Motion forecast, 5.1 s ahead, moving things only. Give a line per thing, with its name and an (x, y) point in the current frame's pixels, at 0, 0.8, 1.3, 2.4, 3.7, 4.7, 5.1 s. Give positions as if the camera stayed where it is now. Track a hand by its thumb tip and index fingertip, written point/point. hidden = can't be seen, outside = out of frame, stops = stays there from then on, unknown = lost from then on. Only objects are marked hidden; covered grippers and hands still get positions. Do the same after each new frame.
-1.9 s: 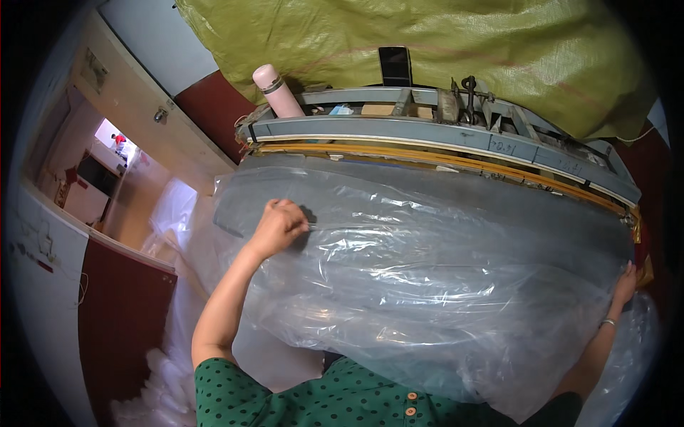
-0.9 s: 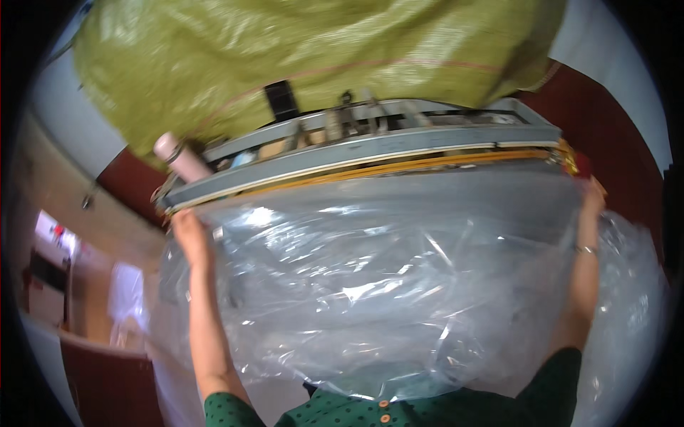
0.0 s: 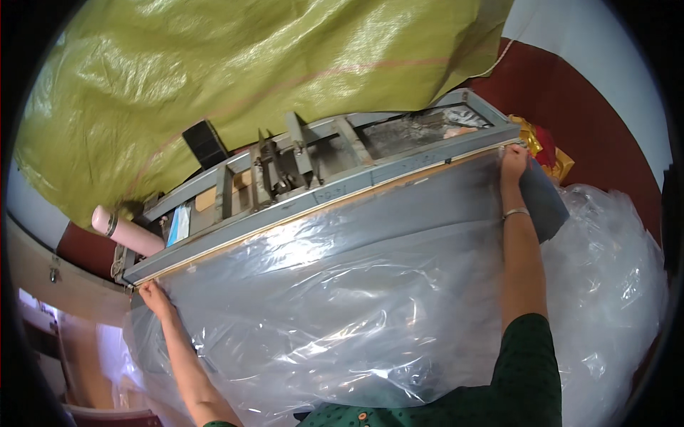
large clear plastic sheet: (353, 310) (281, 358) (331, 356) (410, 330) (360, 360) (338, 344) (348, 340)
left hand: (149, 280)/(149, 284) (138, 359)/(133, 357) (225, 402)/(219, 401) (144, 322)/(140, 319) (147, 422)/(149, 415) (190, 367)/(175, 355) (197, 319)/(195, 320)
right hand: (504, 143)/(508, 143) (195, 287)/(193, 274) (402, 214)/(409, 213) (545, 187)/(550, 193) (544, 181)/(546, 186) (544, 183)/(544, 186) (551, 184)/(545, 185)

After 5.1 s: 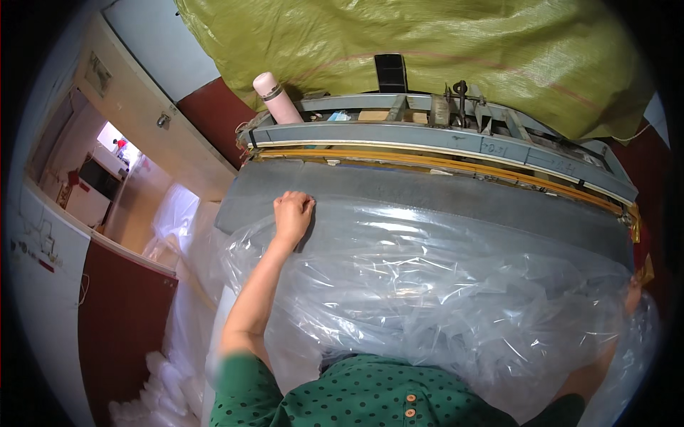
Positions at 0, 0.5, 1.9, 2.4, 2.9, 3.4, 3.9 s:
large clear plastic sheet: (427, 294) (446, 289) (428, 266) (389, 275) (443, 319) (432, 310) (461, 301)
left hand: (313, 202)/(310, 202) (293, 174)/(292, 177) (274, 159)/(274, 159) (236, 211)/(235, 205) (293, 292)/(293, 286) (221, 166)/(210, 161) (271, 184)/(269, 177)
right hand: (634, 278)/(629, 277) (642, 272)/(639, 270) (603, 136)/(604, 134) (320, 190)/(332, 189) (629, 286)/(631, 284) (645, 292)/(645, 296) (631, 275)/(632, 277)

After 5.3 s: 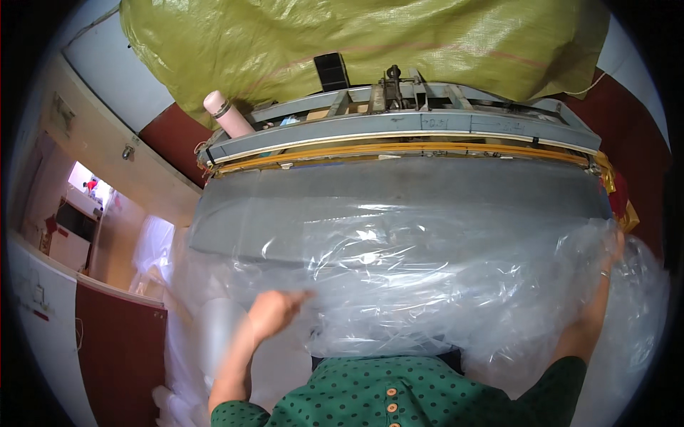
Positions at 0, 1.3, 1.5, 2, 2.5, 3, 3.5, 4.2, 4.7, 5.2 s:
large clear plastic sheet: (417, 283) (418, 257) (422, 238) (416, 240) (425, 249) (413, 274) (350, 286) (372, 246) (385, 265) (442, 286)
left hand: (294, 308)/(307, 298) (243, 178)/(244, 183) (248, 166)/(249, 172) (235, 172)/(236, 172) (259, 181)/(257, 184) (311, 205)/(299, 208) (288, 222)/(270, 220) (261, 232)/(245, 214) (245, 219)/(238, 207) (376, 303)/(393, 296)
right hand: (618, 230)/(611, 220) (575, 172)/(573, 175) (569, 158)/(569, 164) (575, 165)/(576, 166) (600, 204)/(603, 206) (602, 191)/(605, 182) (313, 201)/(317, 200) (527, 150)/(524, 149) (610, 221)/(611, 225) (605, 214)/(605, 220)

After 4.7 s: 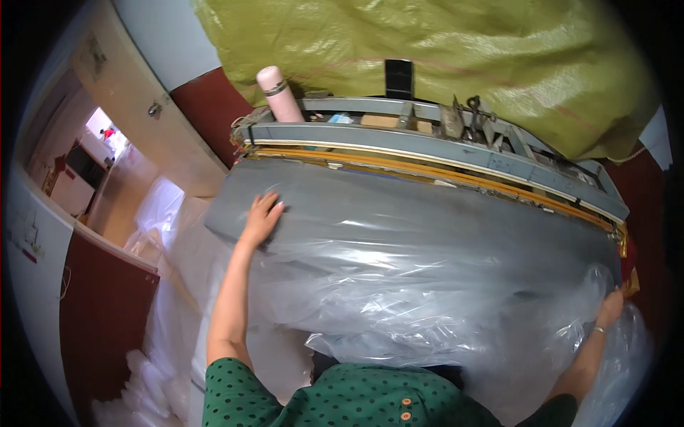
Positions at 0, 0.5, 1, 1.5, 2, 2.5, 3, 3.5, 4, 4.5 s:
large clear plastic sheet: (417, 288) (454, 315) (488, 317) (460, 309) (427, 324) (428, 284) (424, 301) (427, 299) (447, 292) (454, 270)
left hand: (281, 209)/(275, 194) (422, 333)/(434, 327) (416, 288)/(435, 309) (383, 305)/(385, 300) (286, 302)/(306, 290) (239, 160)/(235, 144) (327, 188)/(326, 181) (335, 187)/(331, 183) (284, 165)/(283, 168) (278, 151)/(277, 157)
right hand: (618, 288)/(617, 291) (616, 281)/(614, 286) (617, 283)/(616, 288) (617, 280)/(616, 284) (617, 276)/(616, 282) (621, 281)/(620, 285) (620, 282)/(621, 286) (626, 294)/(623, 292) (608, 241)/(606, 246) (603, 223)/(603, 229)

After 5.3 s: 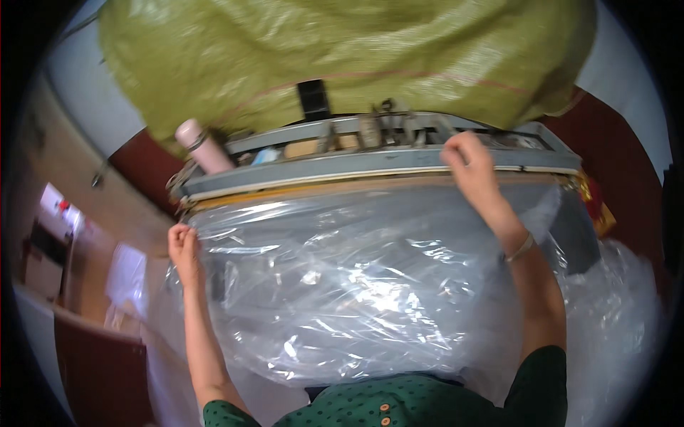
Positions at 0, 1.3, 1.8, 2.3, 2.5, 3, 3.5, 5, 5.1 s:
large clear plastic sheet: (374, 288) (386, 318) (397, 316) (414, 300) (421, 312) (418, 317) (424, 306) (394, 281) (392, 284)
left hand: (192, 230)/(188, 229) (215, 310)/(210, 301) (267, 305)/(270, 298) (300, 211)/(301, 208) (312, 243)/(311, 242) (315, 223)/(310, 223) (313, 216)/(312, 216) (241, 221)/(236, 216) (247, 228)/(242, 226)
right hand: (447, 152)/(451, 148) (555, 228)/(559, 233) (555, 228)/(559, 234) (558, 239)/(561, 244) (576, 285)/(578, 291) (571, 297)/(573, 303) (586, 255)/(585, 259) (533, 186)/(534, 189) (542, 203)/(543, 206)

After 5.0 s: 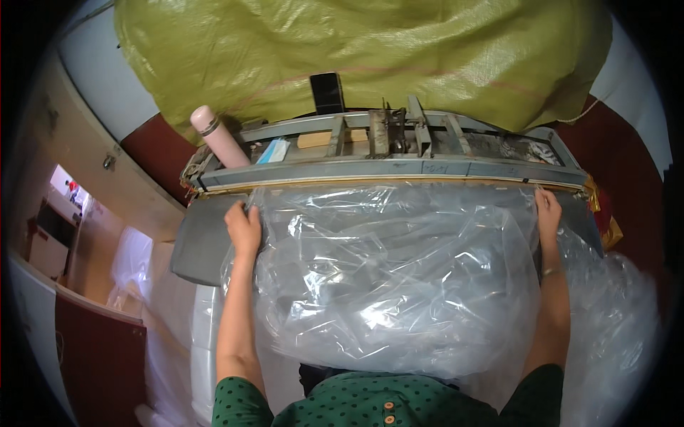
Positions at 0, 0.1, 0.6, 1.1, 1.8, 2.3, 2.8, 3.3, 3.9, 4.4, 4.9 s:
large clear plastic sheet: (395, 278) (393, 281) (409, 308) (375, 347) (363, 288) (398, 295) (416, 302) (432, 311) (400, 318) (407, 298) (423, 301)
left hand: (248, 209)/(243, 204) (254, 216)/(248, 214) (317, 243)/(329, 235) (327, 276)/(328, 256) (145, 235)/(140, 238) (225, 247)/(214, 231) (294, 324)/(308, 326) (347, 343)/(352, 346) (125, 247)/(128, 245) (285, 263)/(280, 233) (307, 228)/(301, 227)
right hand: (541, 192)/(542, 196) (549, 211)/(550, 214) (558, 301)/(562, 307) (336, 262)/(334, 252) (541, 184)/(534, 186) (590, 237)/(591, 244) (592, 238)/(592, 243) (590, 234)/(589, 241) (588, 233)/(587, 238) (592, 235)/(591, 241) (598, 241)/(593, 240)

